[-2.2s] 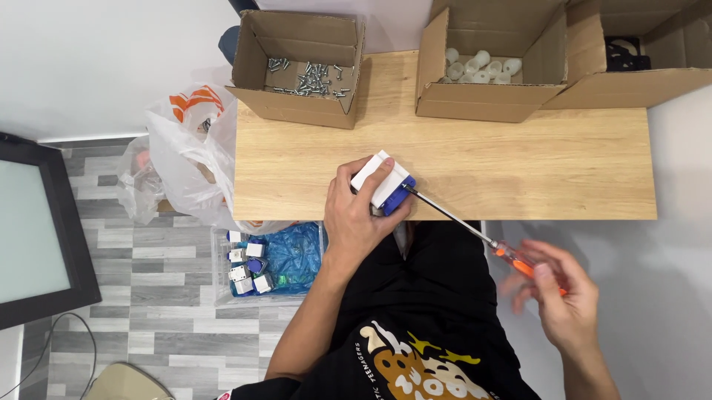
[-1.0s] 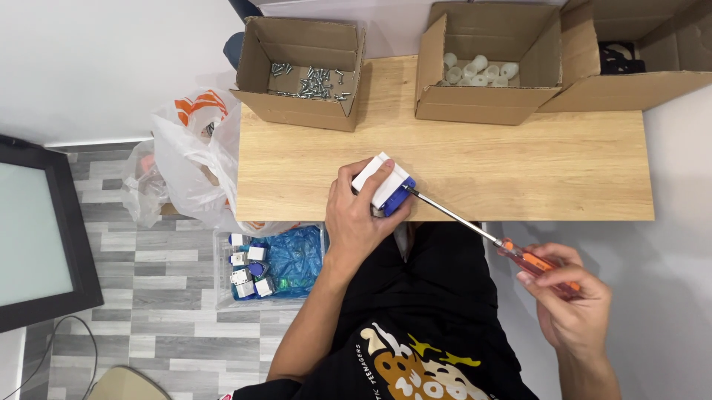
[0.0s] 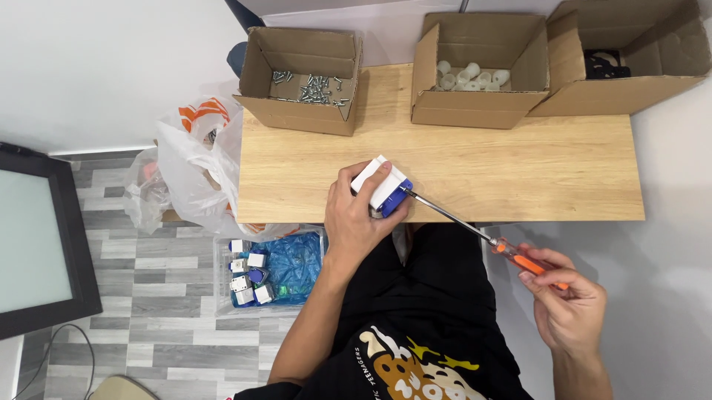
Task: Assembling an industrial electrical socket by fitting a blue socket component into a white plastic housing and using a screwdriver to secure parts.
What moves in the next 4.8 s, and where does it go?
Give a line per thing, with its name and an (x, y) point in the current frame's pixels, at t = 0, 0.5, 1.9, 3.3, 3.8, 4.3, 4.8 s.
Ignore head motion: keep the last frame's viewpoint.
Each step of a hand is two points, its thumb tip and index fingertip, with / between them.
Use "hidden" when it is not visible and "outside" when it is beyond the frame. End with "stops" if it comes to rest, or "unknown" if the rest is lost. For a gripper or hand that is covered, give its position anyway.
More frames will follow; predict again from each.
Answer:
orange-handled screwdriver: (489, 240) (491, 243) (503, 244) (448, 272) (446, 276) (457, 264) (462, 263)
left hand: (406, 197)/(387, 165) (406, 196)/(386, 164) (295, 102)/(289, 109) (398, 220)/(394, 174) (400, 220)/(398, 182) (408, 218)/(400, 174) (404, 206)/(399, 171)
right hand: (525, 282)/(534, 287) (521, 279)/(531, 265) (530, 290)/(528, 264) (466, 300)/(456, 280) (464, 299)/(453, 270) (467, 280)/(467, 271) (497, 287)/(482, 273)

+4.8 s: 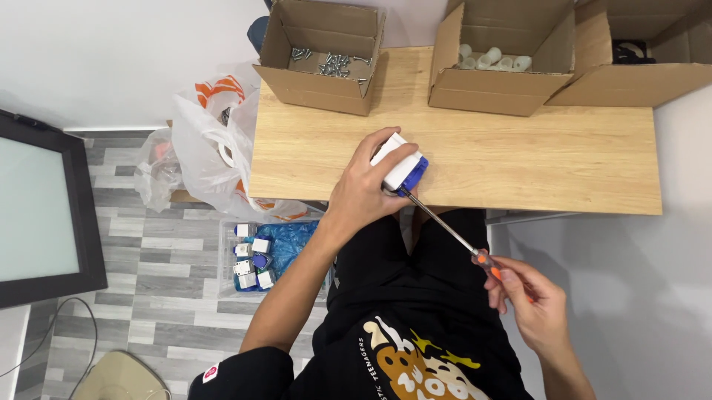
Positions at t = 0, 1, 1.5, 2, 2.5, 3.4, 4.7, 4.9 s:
orange-handled screwdriver: (471, 249) (480, 239) (484, 235) (492, 229) (504, 215) (509, 213) (505, 210) (511, 211)
small silver screw: (403, 189) (403, 186) (404, 184) (406, 181) (410, 179) (412, 177) stops
left hand: (417, 187)/(414, 149) (413, 185)/(413, 145) (415, 184)/(410, 141) (417, 189)/(404, 134) (406, 184)/(422, 145) (406, 179)/(425, 155) stops
right hand: (505, 273)/(490, 260) (496, 271)/(511, 255) (504, 266)/(518, 246) (532, 248)/(518, 240) (534, 243)/(552, 213) (549, 230)/(548, 218) (558, 219)/(540, 224) (543, 234)/(558, 221)

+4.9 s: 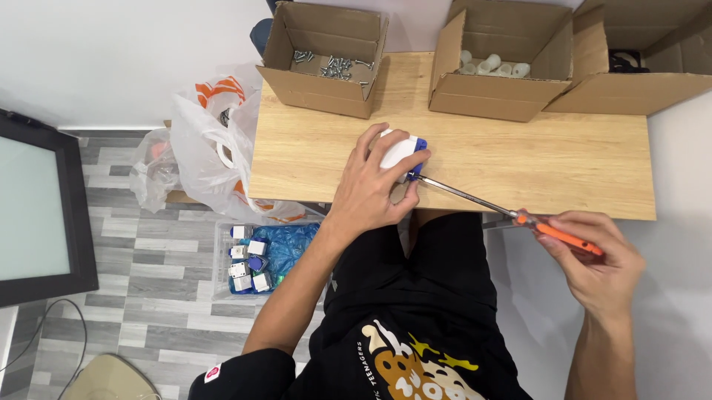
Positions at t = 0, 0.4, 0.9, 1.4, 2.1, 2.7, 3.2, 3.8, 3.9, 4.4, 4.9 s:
orange-handled screwdriver: (511, 213) (508, 211) (510, 211) (511, 209) (523, 216) (534, 208) (528, 161) (517, 166) stops
left hand: (413, 180)/(426, 153) (413, 179)/(426, 153) (412, 180)/(424, 153) (412, 179)/(425, 154) (414, 179)/(418, 167) (391, 238)/(396, 242) (367, 233)/(347, 230) (363, 236)/(353, 234) (358, 249)/(349, 253) (353, 249)/(354, 262) (347, 241)/(349, 251)
right hand: (542, 236)/(557, 224) (576, 219)/(552, 214) (541, 240)/(556, 232) (544, 239)/(557, 243) (551, 253)/(570, 251) (563, 245)/(582, 244) (564, 183)/(577, 178) (550, 189)/(557, 181) (549, 189)/(554, 181) stops

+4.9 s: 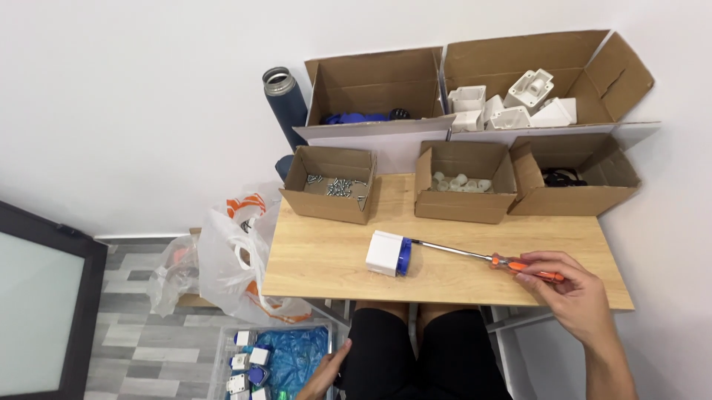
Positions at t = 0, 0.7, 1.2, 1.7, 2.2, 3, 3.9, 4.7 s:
orange-handled screwdriver: (488, 258) (488, 258) (484, 255) (488, 254) (490, 253) (503, 259) (495, 276) (497, 288)
left hand: (350, 340)/(353, 352) (361, 332)/(360, 327) (347, 329)/(348, 318) (405, 331)/(412, 317) (402, 296)/(394, 265) (389, 250)/(387, 236) (409, 263)/(403, 239) (410, 265)/(404, 240)
right hand: (521, 280)/(521, 273) (520, 281)/(519, 274) (517, 277)/(517, 272) (520, 275)/(518, 272) (522, 274)/(520, 270) (559, 260)/(557, 253) (555, 272)/(551, 270) (539, 264)/(549, 313)

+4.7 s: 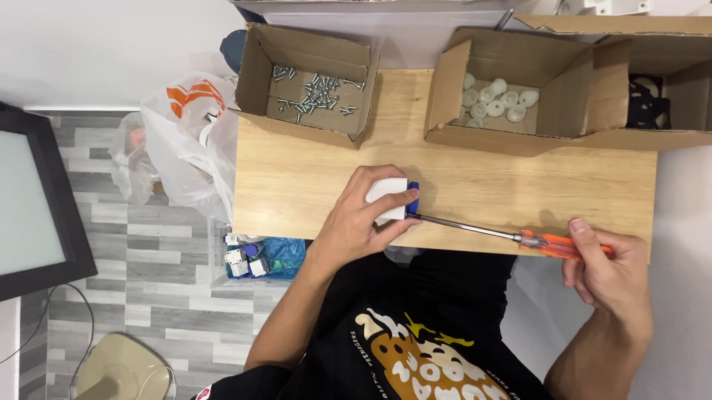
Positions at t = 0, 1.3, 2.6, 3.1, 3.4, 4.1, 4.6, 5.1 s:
right hand: (577, 220)/(568, 275) (567, 243)/(567, 222) (557, 259)/(576, 257) (567, 252)/(572, 230) (566, 260)/(578, 254) (562, 256)/(579, 260) (565, 249)/(579, 228) (573, 258)/(566, 219)

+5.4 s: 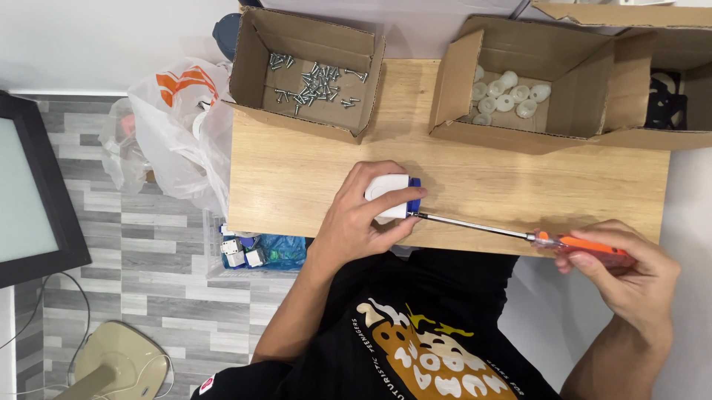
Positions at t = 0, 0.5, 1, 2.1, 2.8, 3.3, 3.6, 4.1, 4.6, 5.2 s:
orange-handled screwdriver: (526, 236) (522, 234) (532, 231) (550, 233) (550, 228) (531, 219) (527, 219) (524, 224) (519, 224) (515, 226)
small silver screw: (411, 214) (411, 214) (413, 214) hidden (334, 110) stops
left hand: (419, 212)/(421, 191) (420, 212)/(420, 190) (420, 214)/(422, 190) (341, 124)/(341, 101) (407, 203)/(405, 172) (431, 227)/(419, 172) (429, 223)/(418, 171) (428, 220)/(417, 171) stops
right hand: (573, 258)/(576, 234) (585, 232)/(558, 230) (581, 258)/(595, 258) (600, 259)/(619, 258) (628, 230)/(625, 223) (607, 227)/(610, 218) (602, 225)/(605, 217) (595, 238)/(594, 227) (576, 235)/(581, 219) (578, 215)/(559, 223)

